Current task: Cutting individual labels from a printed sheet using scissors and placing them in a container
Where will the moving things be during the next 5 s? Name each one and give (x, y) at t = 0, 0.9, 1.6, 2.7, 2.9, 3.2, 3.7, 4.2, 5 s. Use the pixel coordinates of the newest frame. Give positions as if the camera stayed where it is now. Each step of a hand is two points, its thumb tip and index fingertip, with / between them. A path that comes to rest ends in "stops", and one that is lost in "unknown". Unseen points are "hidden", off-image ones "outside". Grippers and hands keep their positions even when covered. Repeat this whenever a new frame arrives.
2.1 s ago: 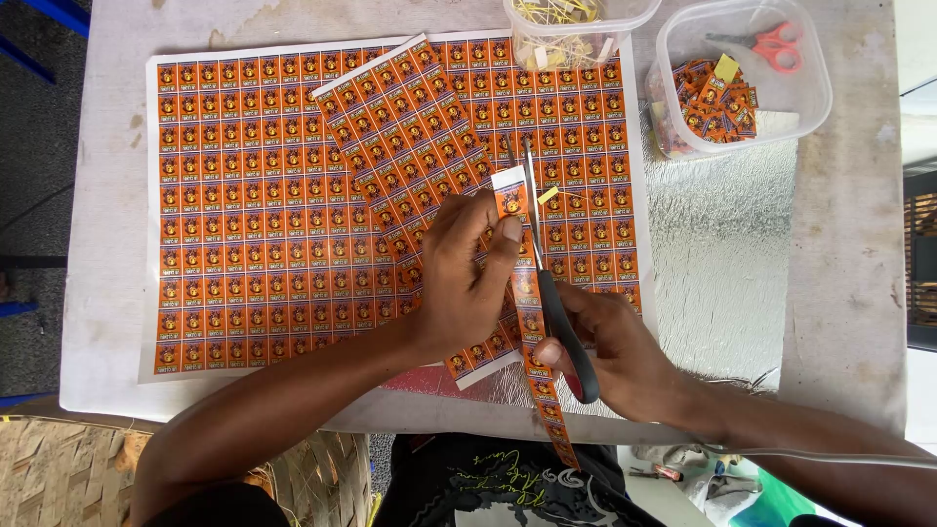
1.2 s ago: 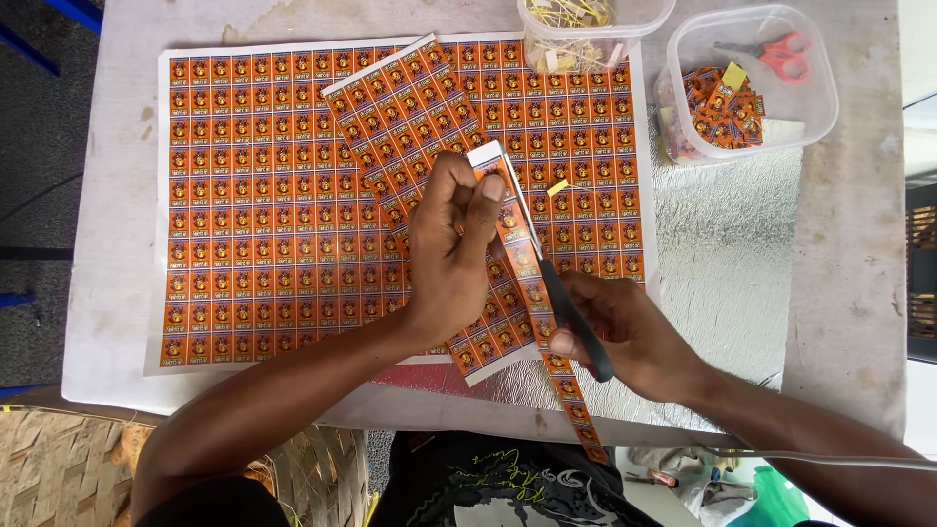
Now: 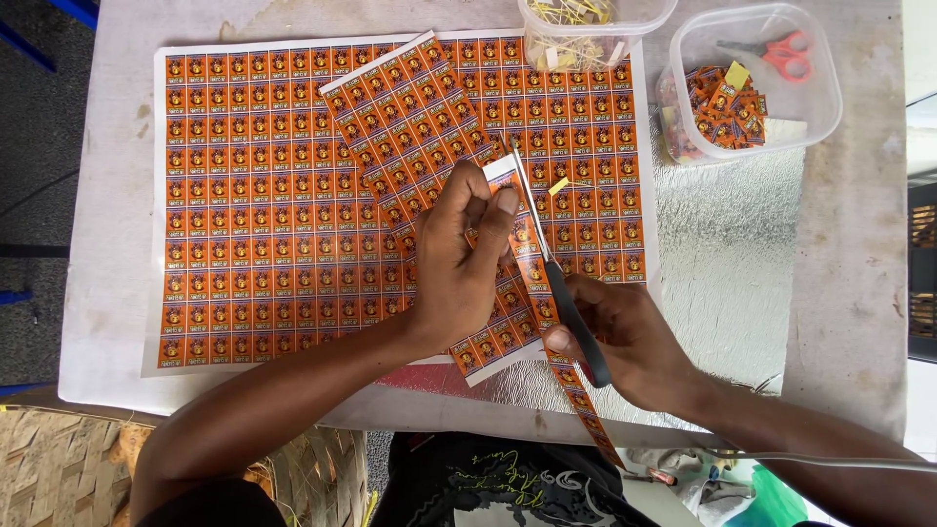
black-handled scissors: (550, 263) (553, 264) (551, 263) (551, 260) (554, 260) (554, 261) (559, 256) (574, 221) (565, 230)
narrow strip of orange labels: (545, 309) (545, 311) (546, 310) (547, 309) (550, 313) (551, 314) (553, 317) (457, 317) (372, 305)
left hand: (501, 200)/(493, 225) (508, 206)/(497, 231) (509, 205)/(501, 227) (515, 211)/(506, 235) (517, 216)/(508, 240) (517, 214)/(508, 242) (524, 218)/(515, 246) (521, 182)/(539, 182) (511, 176)/(514, 194)
right hand: (551, 327)/(551, 333) (554, 330)/(559, 336) (550, 326)/(554, 333) (551, 327)/(556, 336) (551, 326)/(557, 335) (549, 324)/(556, 333) (559, 317)/(561, 324) (576, 297)/(574, 298) (577, 308)/(575, 304)

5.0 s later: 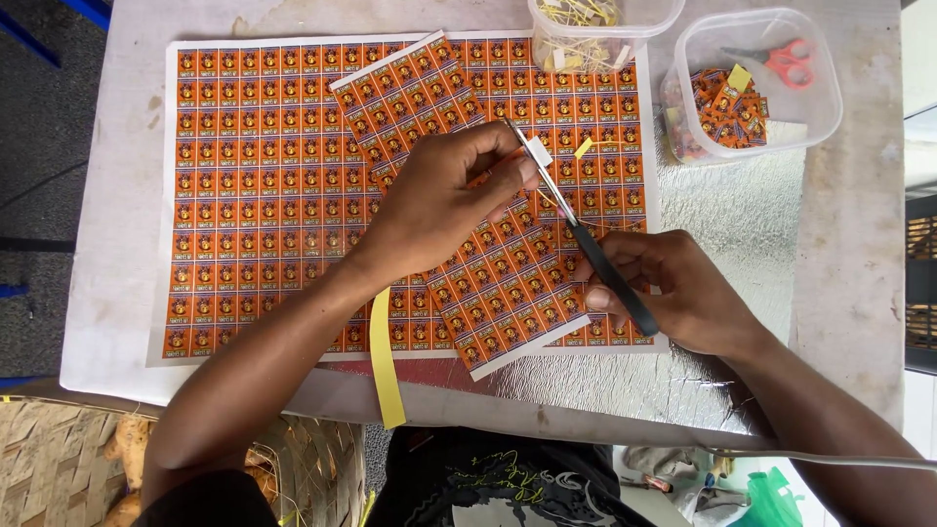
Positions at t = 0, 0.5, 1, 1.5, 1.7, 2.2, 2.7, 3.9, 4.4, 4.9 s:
black-handled scissors: (574, 224) (570, 226) (573, 225) (570, 225) (571, 225) (571, 225) (572, 223) (576, 216) (594, 208) (535, 298)
narrow strip of orange labels: (384, 293) (384, 302) (387, 300) (387, 300) (387, 300) (388, 297) (389, 296) (394, 286) (409, 220) (423, 228)
left hand: (524, 169)/(525, 186) (519, 170)/(522, 188) (525, 171)/(525, 190) (520, 170)/(523, 190) (520, 173)/(523, 193) (520, 173)/(525, 195) (519, 171)/(523, 192) (524, 161)/(528, 183) (418, 60)/(385, 100) (423, 69)/(406, 73)
right hand: (584, 301)/(582, 297) (585, 299)/(577, 297) (585, 300)/(583, 301) (585, 301)/(584, 302) (584, 299)/(585, 302) (584, 299)/(585, 302) (587, 297)/(588, 303) (591, 288)/(594, 294) (596, 284)/(614, 247) (597, 318)/(577, 260)

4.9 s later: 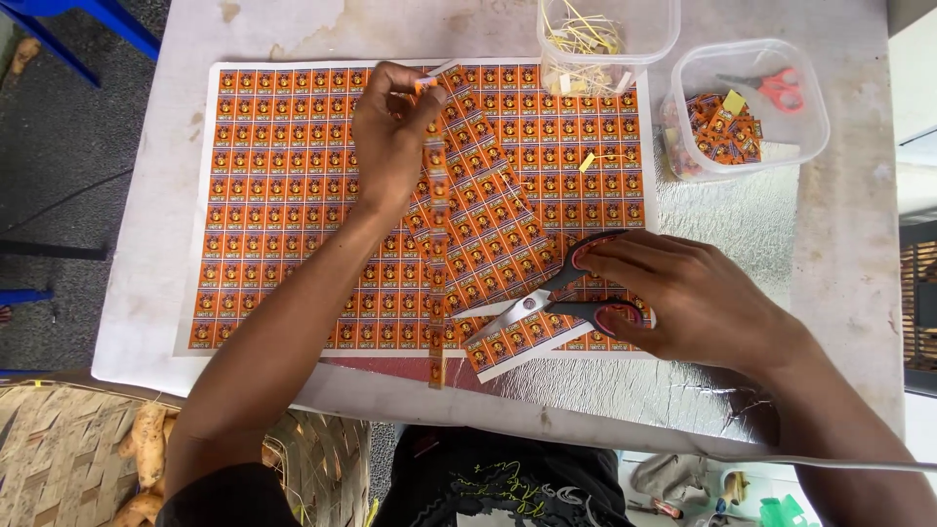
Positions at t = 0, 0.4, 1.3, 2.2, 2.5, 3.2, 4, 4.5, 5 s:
black-handled scissors: (539, 300) (544, 302) (547, 307) (548, 306) (565, 295) (672, 147) (646, 158) (682, 132) (711, 140)
narrow strip of orange labels: (436, 231) (437, 260) (437, 265) (432, 299) (408, 271) (427, 274) stops
smaller sheet of orange labels: (467, 217) (467, 217) (467, 217) (449, 244) (455, 239) stops
left hand: (440, 90)/(425, 93) (501, 173)/(515, 167) (468, 122)/(474, 101) (419, 304)/(444, 273) (408, 288)/(407, 293) (496, 221)/(502, 228) (511, 195)/(506, 195) unknown
right hand: (598, 319)/(578, 263) (648, 237)/(617, 221) (607, 301)/(591, 269) (610, 309)/(597, 281) (625, 296)/(609, 273) (697, 210)/(695, 180) (680, 218)/(676, 188) (698, 205)/(698, 181) (705, 217)/(713, 172)

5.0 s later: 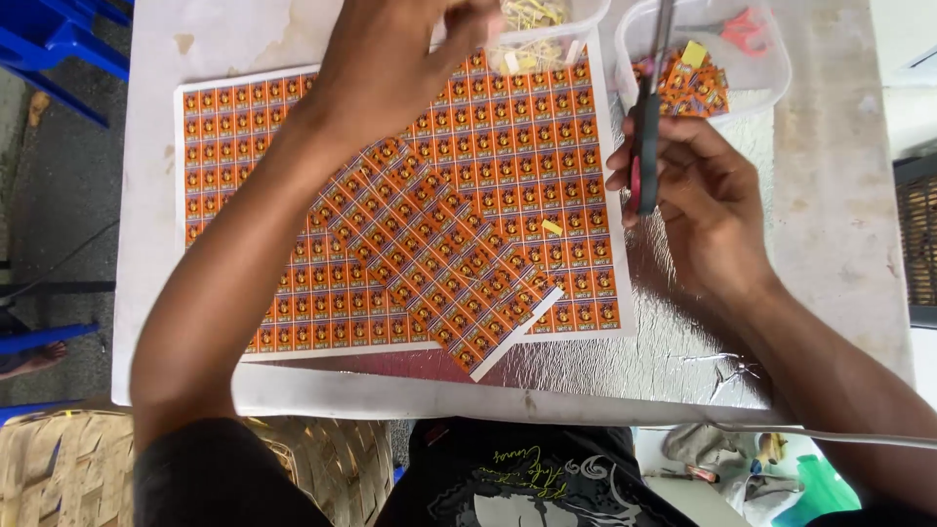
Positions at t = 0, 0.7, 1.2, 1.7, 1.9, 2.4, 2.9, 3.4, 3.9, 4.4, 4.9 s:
black-handled scissors: (649, 100) (637, 96) (544, 201) (589, 133) (590, 127) (575, 143) (592, 134) (546, 199) (530, 214) (521, 216) (522, 219)
narrow strip of orange labels: (378, 269) (409, 163) (353, 228) (367, 234) (379, 223) (393, 217) (306, 143) (356, 232) (362, 239) stops
left hand: (488, 15)/(477, 38) (469, 178)/(470, 174) (426, 141)/(435, 149) (435, 158)/(445, 156) (441, 160)/(449, 151) (444, 159)/(448, 162) (369, 97)/(367, 101) (431, 146)/(441, 149) (448, 170)/(451, 172) (449, 168)/(447, 178) (450, 171)/(447, 179)
right hand: (644, 183)/(647, 134) (610, 199)/(617, 168) (560, 268)/(563, 243) (575, 224)/(576, 200) (581, 216)/(577, 199) (577, 223)/(577, 207) (579, 224)/(594, 195) (560, 264)/(563, 243) (552, 278)/(550, 259) (541, 280)/(540, 263) (539, 280)/(539, 267)

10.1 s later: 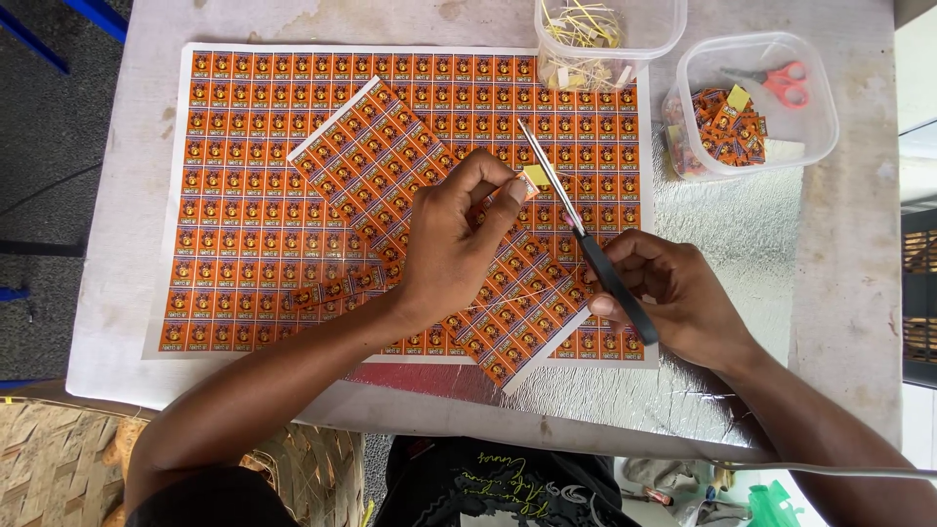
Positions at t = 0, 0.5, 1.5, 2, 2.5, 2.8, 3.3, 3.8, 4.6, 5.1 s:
left hand: (513, 185)/(517, 203) (505, 173)/(502, 189) stops

